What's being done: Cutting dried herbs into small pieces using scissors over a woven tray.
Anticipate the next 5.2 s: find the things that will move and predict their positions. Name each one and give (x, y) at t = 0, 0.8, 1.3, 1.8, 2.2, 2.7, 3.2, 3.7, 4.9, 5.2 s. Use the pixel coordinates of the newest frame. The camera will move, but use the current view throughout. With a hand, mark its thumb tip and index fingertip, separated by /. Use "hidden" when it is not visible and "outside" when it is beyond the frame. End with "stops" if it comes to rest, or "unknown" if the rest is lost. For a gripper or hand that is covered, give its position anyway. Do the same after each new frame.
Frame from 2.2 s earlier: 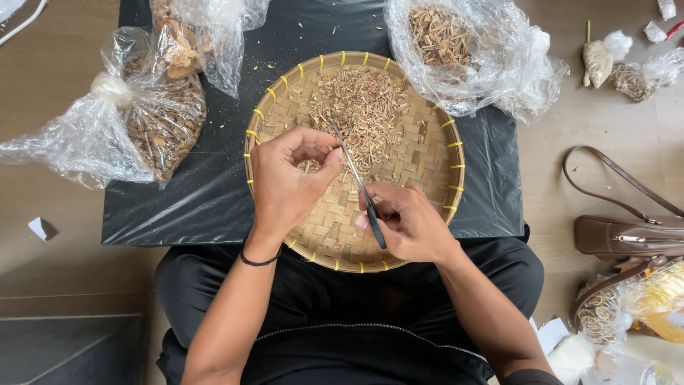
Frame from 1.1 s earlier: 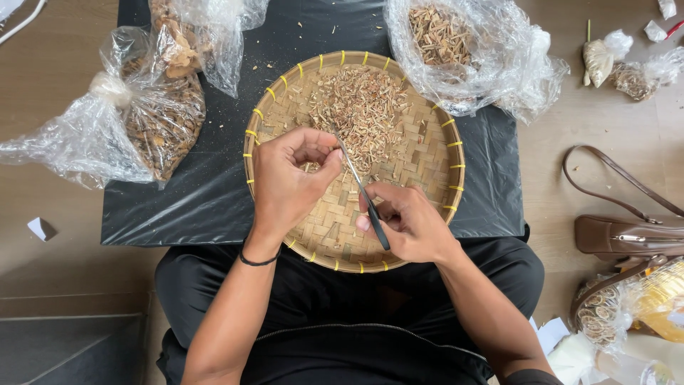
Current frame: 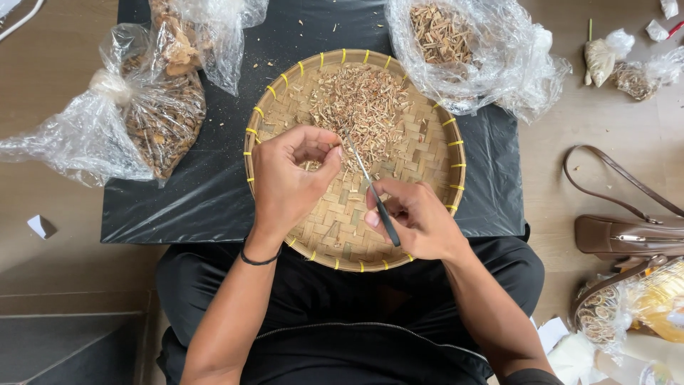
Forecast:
left hand: (337, 153)/(336, 141) (340, 154)/(334, 145) (341, 154)/(335, 145) (340, 156)/(339, 148) (335, 149)/(338, 144) (331, 145)/(340, 141) (332, 146)/(342, 144) (324, 142)/(346, 151) (339, 151)/(346, 149) (339, 151)/(349, 147)

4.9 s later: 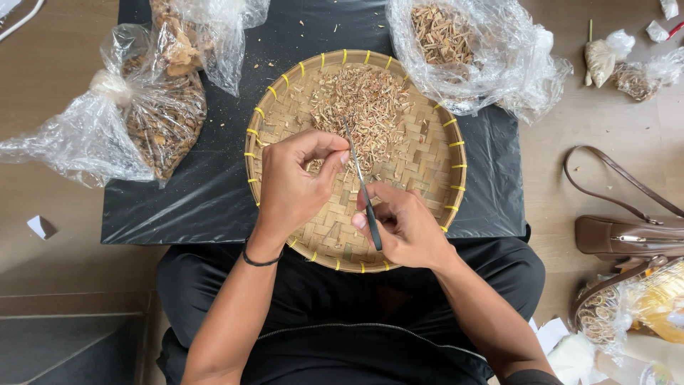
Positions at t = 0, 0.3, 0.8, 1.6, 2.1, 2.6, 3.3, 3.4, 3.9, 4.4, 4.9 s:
small dried herb stick: (348, 151) (349, 150) (349, 150) (346, 150) (347, 151) (347, 156) (337, 142) (335, 141) (333, 137) (334, 139) (340, 139)
left hand: (341, 152)/(348, 149) (341, 151)/(350, 148) (343, 152)/(347, 145) (344, 152)/(344, 145) (344, 153)/(348, 149) (342, 157)/(349, 153) (332, 148)/(335, 144) (334, 147)/(333, 141) (332, 144)/(336, 137) (328, 146)/(336, 135) (336, 145)/(337, 140)

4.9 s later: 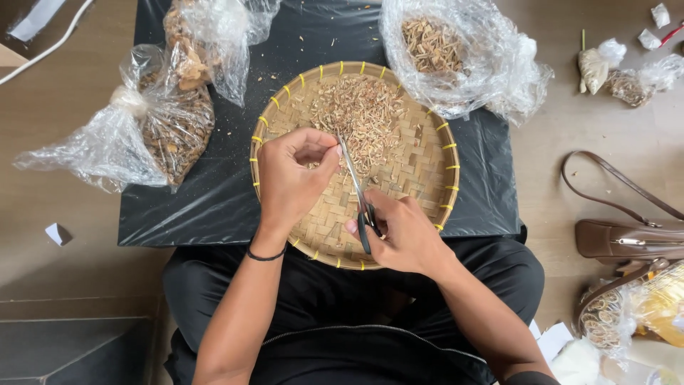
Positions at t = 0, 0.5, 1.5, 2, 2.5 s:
small dried herb stick: (339, 144) (346, 137) (341, 141) (337, 140) (324, 137)
left hand: (335, 149)/(336, 145) (345, 143)/(345, 135) (339, 147)/(341, 139) (333, 144)/(336, 139) (321, 145)/(323, 138)

